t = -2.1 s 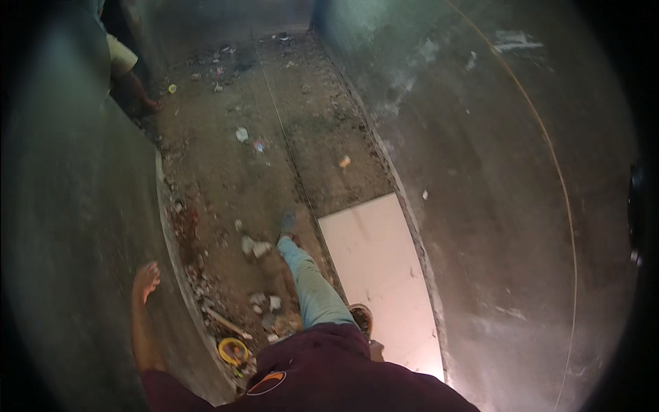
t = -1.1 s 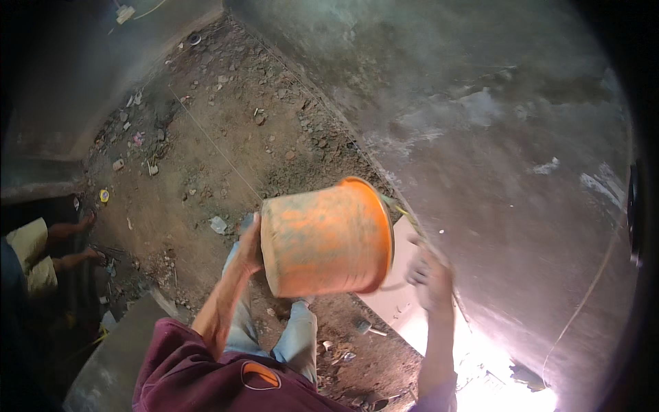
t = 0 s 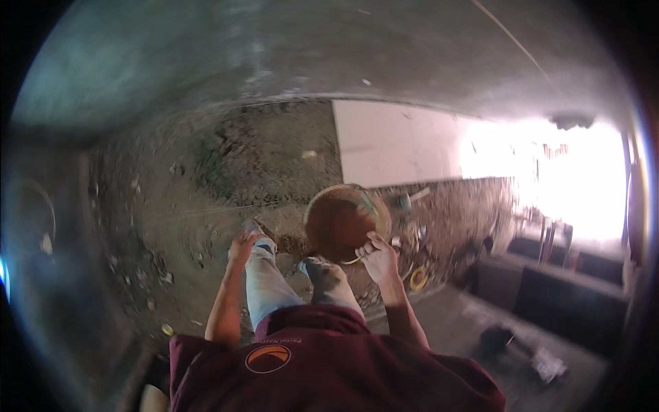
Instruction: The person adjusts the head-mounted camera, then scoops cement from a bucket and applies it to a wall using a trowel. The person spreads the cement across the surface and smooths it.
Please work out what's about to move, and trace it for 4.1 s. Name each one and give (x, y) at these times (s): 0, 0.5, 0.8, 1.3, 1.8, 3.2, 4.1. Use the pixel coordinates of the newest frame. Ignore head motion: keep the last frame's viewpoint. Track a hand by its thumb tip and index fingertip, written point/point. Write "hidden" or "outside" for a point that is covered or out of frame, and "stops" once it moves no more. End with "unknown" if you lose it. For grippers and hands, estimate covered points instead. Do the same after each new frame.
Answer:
orange plastic bucket: (346, 224) (450, 292) (440, 311) (474, 281) (513, 238) (498, 217) (497, 217)
left hand: (252, 234)/(248, 229) (282, 253)/(277, 249) (343, 239)/(338, 233) (421, 211)/(416, 210) (519, 247)/(520, 243) (504, 217)/(502, 210) (479, 279)/(479, 278)
right hand: (375, 241)/(369, 234) (469, 307)/(467, 298) (461, 323)/(459, 316) (489, 289)/(486, 286) (521, 239)/(516, 236) (499, 306)/(493, 309) (472, 300)/(474, 298)

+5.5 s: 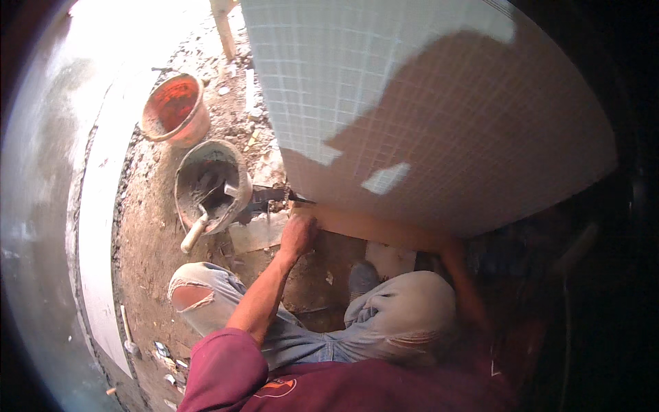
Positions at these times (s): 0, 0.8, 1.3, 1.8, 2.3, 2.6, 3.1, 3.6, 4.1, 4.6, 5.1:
pointed trowel with wooden handle: (204, 215) (204, 215) (205, 217) (179, 194) (183, 180) (194, 188) (206, 207) (211, 211) (224, 202) (229, 202) (197, 212)
flat rectangular plastering trowel: (233, 190) (233, 190) (233, 190) (231, 183) (234, 165) (272, 210) (285, 210) (276, 210) (268, 190) (223, 195) (275, 159)
left hand: (311, 229)/(313, 216) (292, 195)/(278, 184) (187, 237)/(181, 229) (158, 207)/(155, 207) (168, 198)/(163, 196) (189, 210)/(185, 203) (202, 223)/(197, 219) (198, 215)/(205, 223) (200, 229)/(211, 221) (234, 248)/(218, 232) (195, 247)/(184, 231)
right hand: (445, 243)/(445, 237) (389, 244)/(394, 238) (236, 189)/(245, 180) (229, 176)/(235, 171) (241, 170)/(239, 158) (279, 205)/(279, 201) (289, 208)/(285, 194) (279, 206)/(277, 196) (270, 187)/(267, 176) (231, 192)/(216, 194) (301, 154)/(271, 152)

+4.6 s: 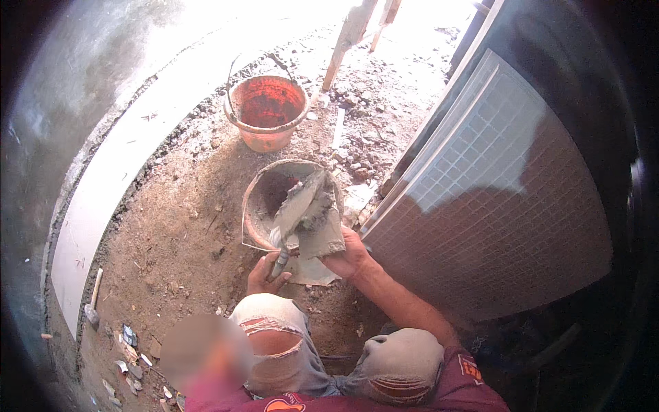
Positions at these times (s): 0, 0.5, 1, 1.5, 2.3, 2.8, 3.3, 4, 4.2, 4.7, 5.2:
pointed trowel with wooden handle: (287, 227) (252, 222) (267, 183) (250, 166) (255, 174) stops
flat rectangular plastering trowel: (322, 221) (431, 216) (570, 286) (562, 256) (556, 212) (569, 237) (550, 201) (551, 227) (578, 285) (588, 284) (588, 285)
left hand: (290, 275)/(280, 253) (244, 258)/(240, 236) (260, 150)/(262, 133) (242, 134)/(238, 119) (384, 5)/outside (457, 106)/(444, 96) (464, 113)/(446, 112) (446, 99)/(423, 103) (439, 99)/(417, 104) (409, 97)/(399, 97) (414, 97)/(401, 98)
right hand: (330, 222)/(311, 217) (447, 221)/(433, 210) (567, 287)/(566, 283) (560, 258)/(565, 257) (549, 221)/(562, 218) (555, 229)/(567, 239) (534, 208)/(549, 215) (547, 239)/(554, 244) (575, 280)/(575, 283) (585, 284)/(584, 283) (583, 282)/(585, 290)

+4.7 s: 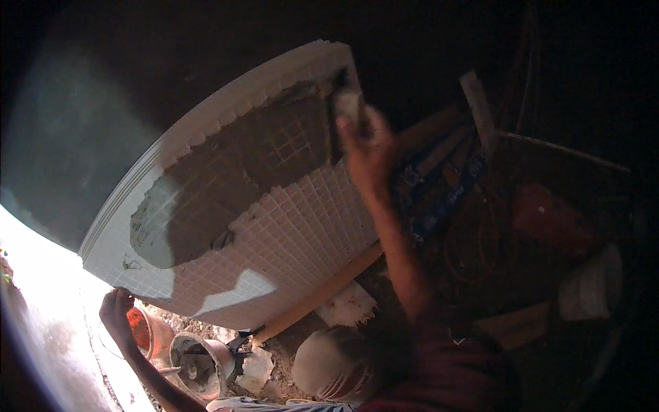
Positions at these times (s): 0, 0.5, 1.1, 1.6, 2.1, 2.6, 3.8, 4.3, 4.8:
flat rectangular plastering trowel: (345, 109) (353, 104) (355, 70) (358, 100) (188, 216) (285, 123) (176, 214) (123, 291) (120, 305)
left hand: (122, 293)/(124, 293) (120, 293)/(123, 295) (120, 294)/(124, 295) (119, 293)/(123, 295) (125, 294)/(126, 289) (127, 298)/(126, 288) (131, 327)/(131, 311) (124, 343)/(124, 328) (123, 350)/(121, 335)
right hand: (334, 122)/(347, 111) (341, 118)/(360, 109) (353, 82)/(372, 72) (356, 110)/(370, 96) (206, 227)/(207, 203) (313, 127)/(294, 114) (176, 229)/(185, 199) (131, 299)/(128, 287) (131, 305)/(119, 298)

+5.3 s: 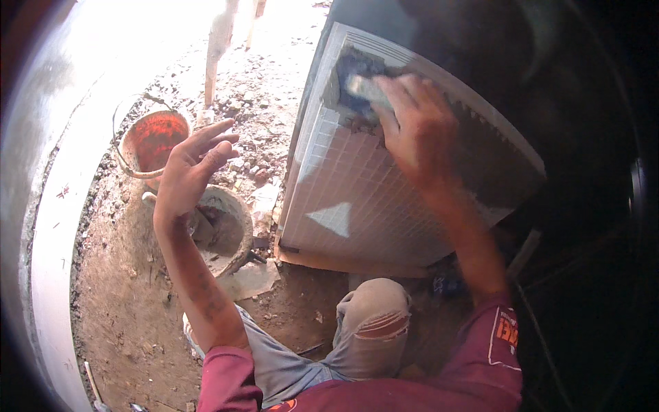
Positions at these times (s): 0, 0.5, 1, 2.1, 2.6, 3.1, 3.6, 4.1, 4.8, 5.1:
flat rectangular plastering trowel: (359, 87) (373, 106) (428, 112) (492, 183) (448, 186) (284, 125) (492, 235) (463, 238) (522, 203) (469, 239)
left hand: (231, 143)/(231, 122) (237, 143)/(234, 124) (243, 145)/(241, 126) (251, 149)/(247, 132) (242, 150)/(239, 132) (216, 155)/(214, 131) (250, 150)/(249, 137) (254, 169)/(249, 153) (247, 176)/(236, 181) (185, 195)/(180, 188)
right hand: (379, 110)/(377, 85) (410, 124)/(400, 105) (449, 140)/(449, 120) (500, 199)/(507, 189) (445, 191)/(456, 185) (283, 145)/(303, 130) (491, 232)/(492, 232) (464, 232)/(460, 233) (527, 210)/(527, 201) (468, 238)/(470, 239)

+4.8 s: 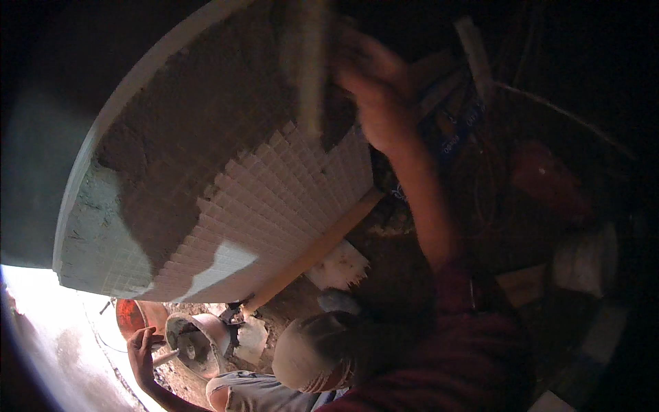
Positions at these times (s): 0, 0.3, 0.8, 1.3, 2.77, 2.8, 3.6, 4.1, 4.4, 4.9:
flat rectangular plastering trowel: (317, 62) (355, 147) (356, 141) (376, 151) (363, 209) (362, 208) (362, 193) (365, 190) (364, 203) (375, 174)
left hand: (147, 331)/(153, 331) (159, 347)/(156, 343) (180, 362)/(174, 356) (182, 364)/(177, 358) (184, 372)/(179, 367) (184, 373)/(179, 367) (185, 377)/(180, 371) (211, 349)/(212, 339) (312, 293)/(308, 271) (333, 286)/(322, 265)
right hand: (334, 61)/(331, 44) (349, 151)/(360, 142) (351, 136)/(356, 133) (374, 156)/(380, 139) (366, 211)/(364, 206) (366, 212)/(365, 206) (365, 189)/(371, 189) (375, 189)/(378, 185) (360, 204)/(364, 200) (380, 177)/(386, 167)

